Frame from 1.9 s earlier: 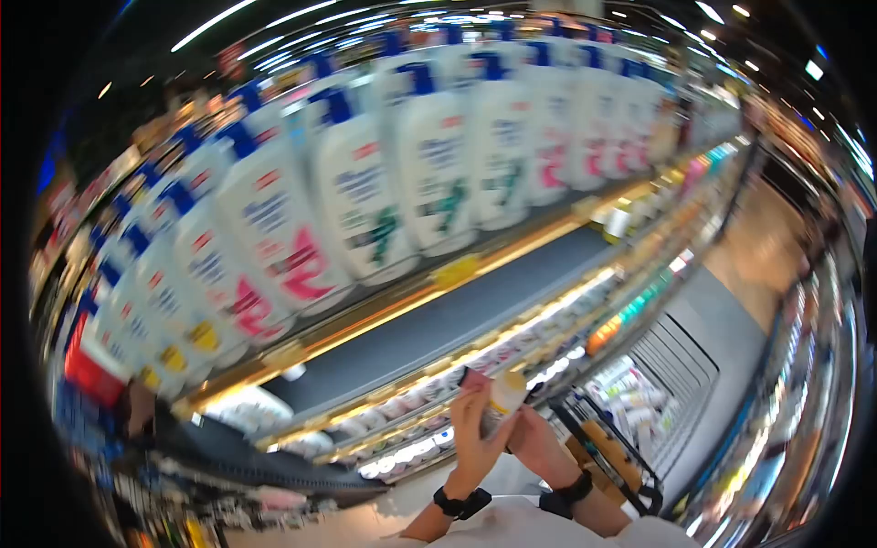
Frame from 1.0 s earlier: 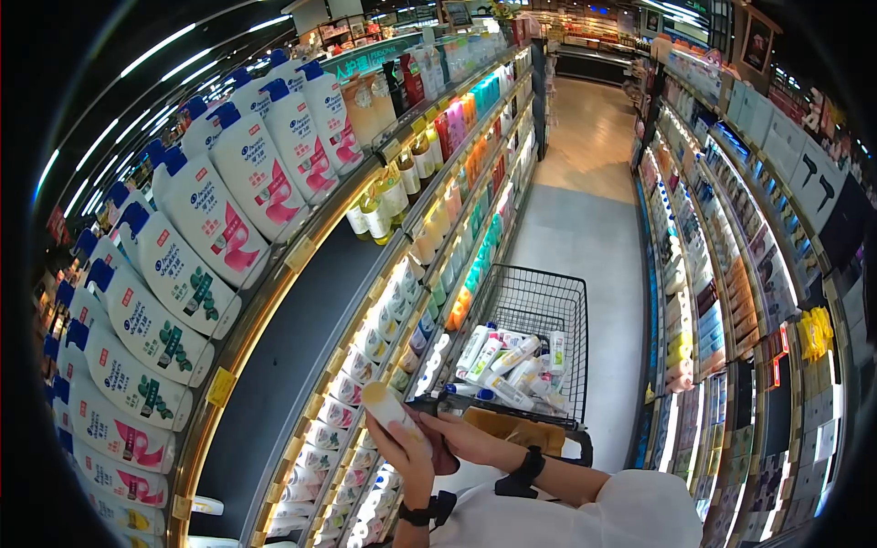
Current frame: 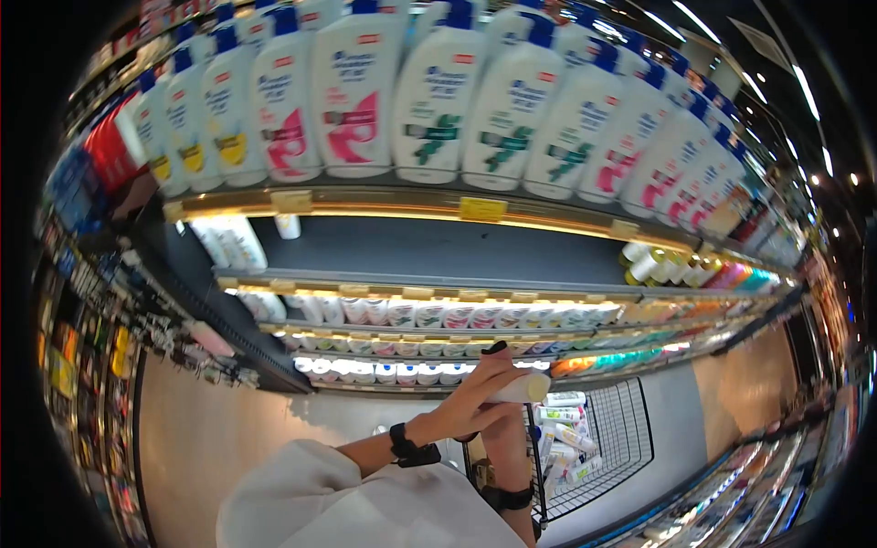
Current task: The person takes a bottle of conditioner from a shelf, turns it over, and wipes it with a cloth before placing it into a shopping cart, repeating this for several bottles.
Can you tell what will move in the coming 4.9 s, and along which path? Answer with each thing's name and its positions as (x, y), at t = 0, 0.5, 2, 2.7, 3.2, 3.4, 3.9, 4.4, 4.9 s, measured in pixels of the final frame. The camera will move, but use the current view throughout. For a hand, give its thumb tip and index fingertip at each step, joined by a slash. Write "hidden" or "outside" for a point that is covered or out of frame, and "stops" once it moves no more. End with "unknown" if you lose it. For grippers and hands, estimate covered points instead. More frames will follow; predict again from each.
pink cloth with black trim: (493, 362) (418, 393) (538, 486) (571, 463) (572, 459) (579, 457) (580, 426) (572, 407) (560, 384)
white conditioner bottle with gold cap: (521, 389) (404, 325) (574, 447) (574, 451) hidden hidden hidden hidden (570, 453)
white conditioner bottle with gold cap and yellow label: (288, 225) (288, 225) (288, 225) (288, 225) (288, 225) (288, 225) (324, 234) (373, 247) (521, 398)
left hand: (514, 405)/(524, 369) (417, 343)/(411, 310) (584, 426)/(585, 420) (459, 374)/(456, 365) (352, 312)/(356, 306) (316, 270)/(311, 259) (296, 215)/(290, 208) (386, 254)/(380, 233) (539, 423)/(550, 390)
right hand: (516, 397)/(500, 387) (446, 365)/(430, 352) (572, 453)/(547, 451) (566, 457)/(567, 459) (567, 458)/(572, 457) (580, 454)/(584, 454) (582, 428)/(587, 424) (571, 413)/(572, 411) (566, 410)/(581, 382)

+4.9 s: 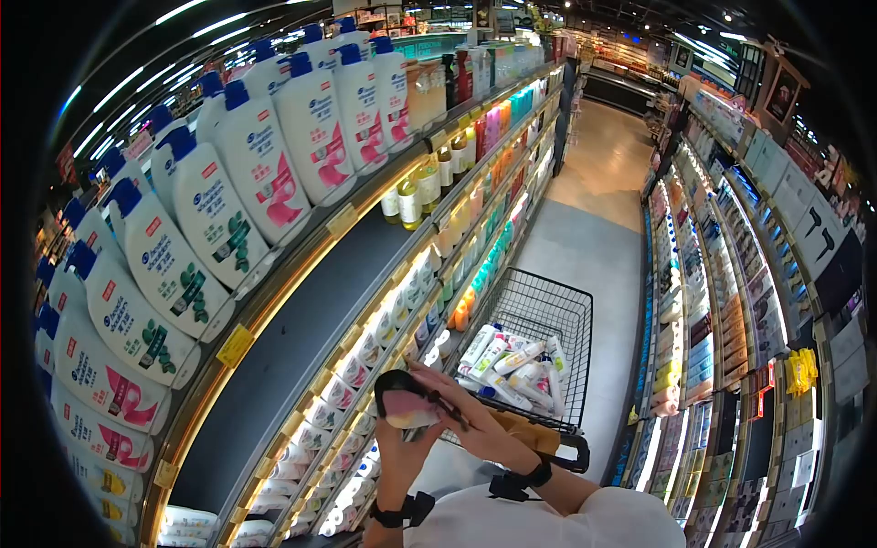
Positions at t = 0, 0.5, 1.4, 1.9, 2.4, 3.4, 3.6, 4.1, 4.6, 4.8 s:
pink cloth with black trim: (407, 399) (487, 421) (400, 412) (368, 433) (365, 391) (465, 439) (479, 437) (514, 420) (541, 403) (551, 406)
white conditioner bottle with gold cap and yellow label: (411, 423) (452, 381) (363, 410) (337, 425) (375, 418) (413, 394) (437, 394) (481, 391) (528, 360) (547, 374)
left hand: (443, 425)/(417, 399) (481, 395)/(445, 368) (388, 412)/(352, 403) (352, 436)/(314, 421) (380, 440)/(351, 413) (432, 402)/(400, 388) (455, 403)/(419, 389) (472, 373)/(467, 373) (471, 406)/(471, 407) (424, 424)/(425, 424)
right hand: (437, 407)/(420, 379) (484, 389)/(469, 388) (412, 417)/(402, 416) (369, 424)/(357, 419) (393, 399)/(377, 396) (457, 403)/(436, 408) (474, 402)/(456, 411) (510, 387)/(488, 398) (533, 366)/(526, 374) (544, 375)/(543, 373)

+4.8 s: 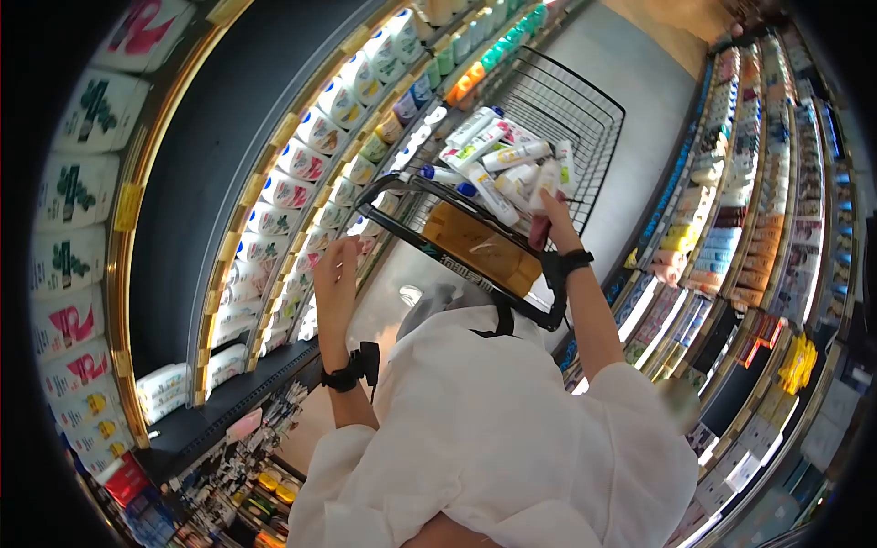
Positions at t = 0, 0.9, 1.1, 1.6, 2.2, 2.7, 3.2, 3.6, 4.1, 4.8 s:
pink cloth with black trim: (540, 229) (547, 184) (512, 169) (412, 202) (298, 213) (399, 246) (431, 237) (386, 260) (286, 236) (260, 331)
white conditioner bottle with gold cap and teal label: (162, 375) (162, 375) (163, 383) (165, 387) (323, 259) (356, 199) (380, 202) (349, 214) (286, 252) (212, 337)
left hand: (350, 244)/(359, 241) (165, 392)/(159, 399) (156, 386)/(150, 404) (158, 387)/(149, 408) (312, 289)/(270, 256) (359, 229)/(315, 189) (361, 193)/(310, 160) (351, 222)/(289, 194) (263, 288)/(232, 257) (181, 356)/(171, 344)
right hand: (541, 189)/(541, 184) (553, 195)/(552, 175) (518, 164)/(513, 153) (415, 185)/(407, 177) (314, 241)/(308, 227) (403, 212)/(377, 211) (434, 208)/(409, 204) (385, 221)/(365, 221) (286, 255)/(292, 236) (253, 308)/(249, 313)

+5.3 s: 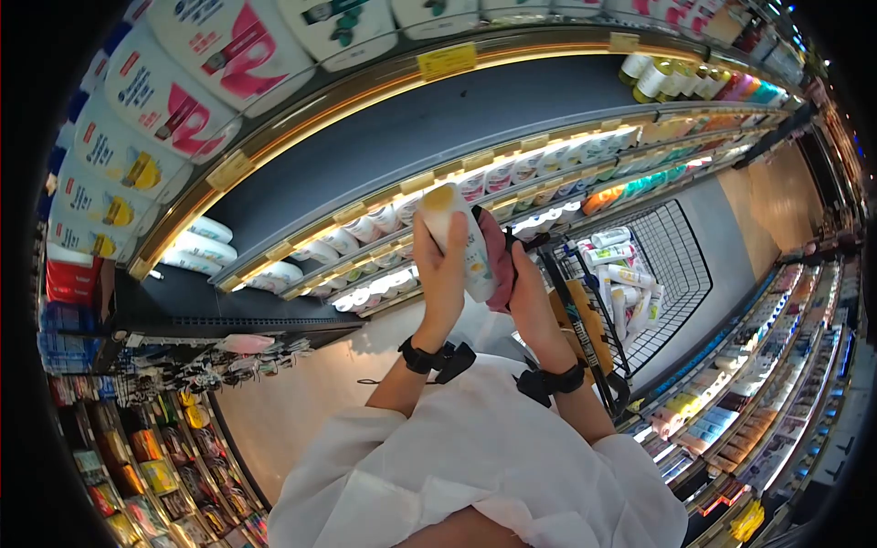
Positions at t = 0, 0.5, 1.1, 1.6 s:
pink cloth with black trim: (496, 260) (607, 251) (639, 289) (612, 271)
white conditioner bottle with gold cap and teal label: (459, 242) (596, 247) (655, 273) (607, 248)
left hand: (449, 216)/(436, 197) (606, 248)/(582, 198) (666, 270)/(661, 232) (629, 246)/(613, 204)
right hand: (519, 248)/(490, 250) (623, 263)/(598, 256) (649, 278)/(632, 291) (608, 279)/(597, 292)

